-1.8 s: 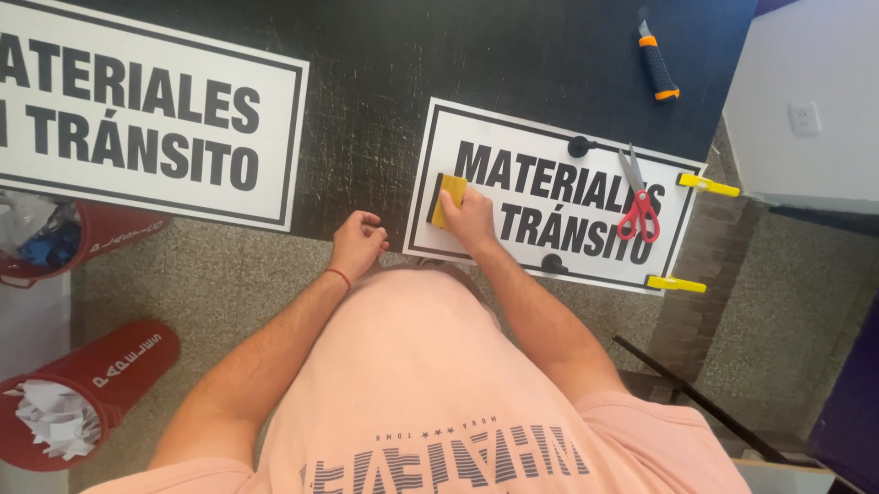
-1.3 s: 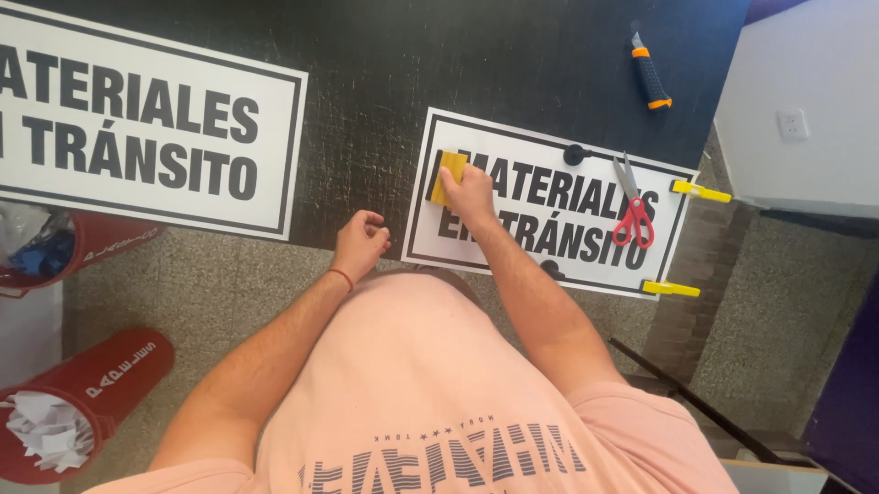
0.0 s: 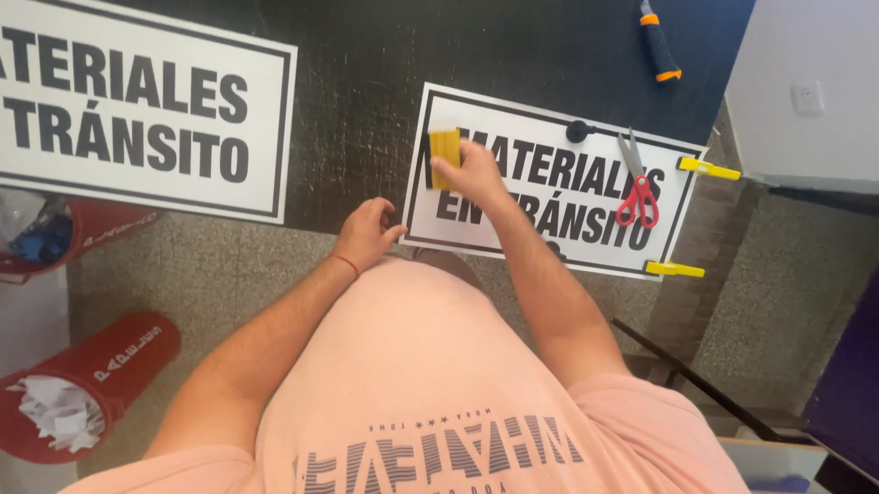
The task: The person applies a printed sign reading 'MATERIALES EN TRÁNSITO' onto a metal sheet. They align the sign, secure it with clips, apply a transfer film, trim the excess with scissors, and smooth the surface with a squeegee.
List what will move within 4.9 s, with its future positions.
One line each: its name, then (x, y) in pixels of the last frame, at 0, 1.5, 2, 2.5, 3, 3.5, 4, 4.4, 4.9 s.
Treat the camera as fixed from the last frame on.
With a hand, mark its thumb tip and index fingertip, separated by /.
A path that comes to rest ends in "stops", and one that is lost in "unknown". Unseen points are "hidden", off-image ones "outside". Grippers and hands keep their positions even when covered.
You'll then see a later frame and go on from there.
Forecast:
yellow squeegee: (444, 158) (407, 176) (444, 158) (451, 141) (465, 120) (467, 112) (397, 150) (388, 156) (391, 161)
black magnet with handle: (554, 251) (565, 257) (565, 256) (562, 254) (562, 256) (559, 255) (568, 249) (519, 171) (487, 62)
left hand: (400, 227)/(390, 210) (434, 175)/(404, 168) (471, 147)/(456, 146) (479, 121)/(463, 122) (493, 102)/(478, 102) (494, 92)/(477, 95) (424, 129)/(401, 119) (427, 173)/(384, 123) (418, 182)/(384, 124)
right hand: (429, 162)/(441, 160) (549, 252)/(558, 245) (548, 250)/(553, 250) (548, 250)/(554, 248) (553, 251)/(556, 248) (552, 249)/(554, 247) (576, 240)/(568, 246) (514, 169)/(515, 165) (483, 62)/(488, 52)

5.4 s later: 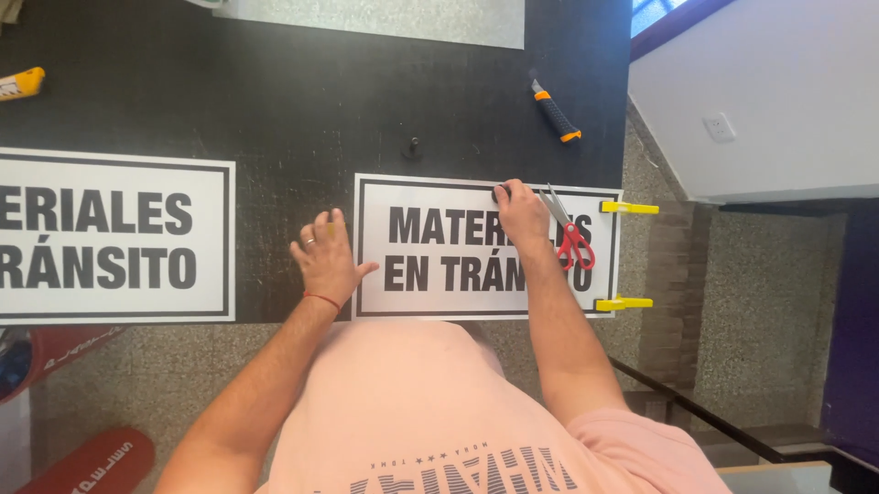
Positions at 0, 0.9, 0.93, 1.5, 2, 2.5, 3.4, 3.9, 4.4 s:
black magnet with handle: (501, 192) (516, 136) stops
red-handled scissors: (567, 229) (567, 225) (567, 225) (566, 222) (570, 132) (581, 136) stops
printed vinyl sign: (485, 250) (485, 250) (485, 250) (485, 250) (485, 250) (485, 250) (509, 246) (528, 246) (513, 246)
left hand: (373, 271)/(336, 214) (390, 313)/(382, 236) (390, 314)/(382, 235) (389, 314)/(381, 234) (386, 304)/(384, 235) (424, 293)/(428, 247) (590, 311)/(585, 301) (596, 301)/(596, 292) (590, 303)/(590, 298)
right hand: (498, 186)/(509, 186) (521, 140)/(528, 131) (524, 143)/(535, 129) (570, 229)/(575, 216) (585, 141)/(587, 128) (628, 307)/(628, 276) (631, 312)/(626, 301) (621, 314)/(616, 299) (641, 225)/(653, 193)

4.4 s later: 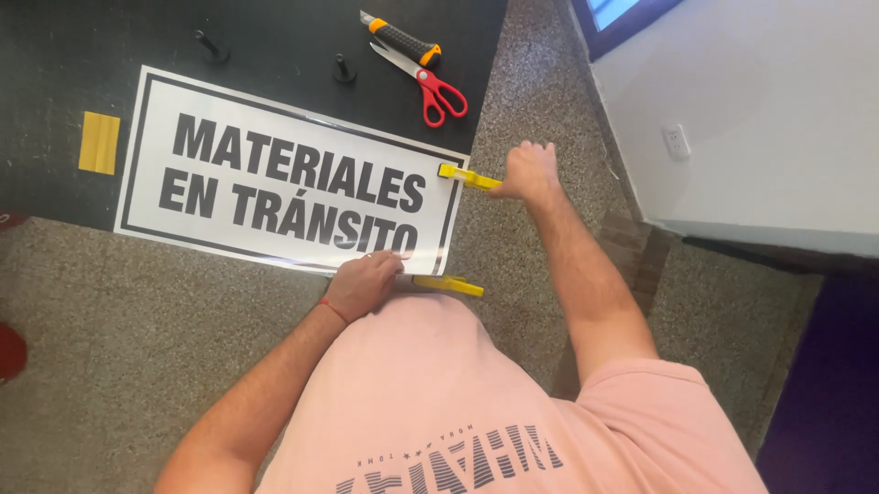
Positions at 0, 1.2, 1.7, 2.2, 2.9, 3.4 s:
yellow spring clamp: (470, 177) (482, 194) (464, 164) (486, 175) stops
printed vinyl sign: (291, 177) (283, 166) (289, 164) (272, 178) (173, 173) outside
left hand: (394, 271)/(396, 266) (353, 248)/(348, 245) (356, 262)/(350, 265) (371, 282)/(376, 263) (210, 211)/(218, 219) outside
right hand: (482, 199)/(510, 168) (490, 209)/(492, 199) (468, 189)/(471, 176) (446, 176)/(438, 174) (282, 220)/(287, 203) (231, 242)/(242, 235)

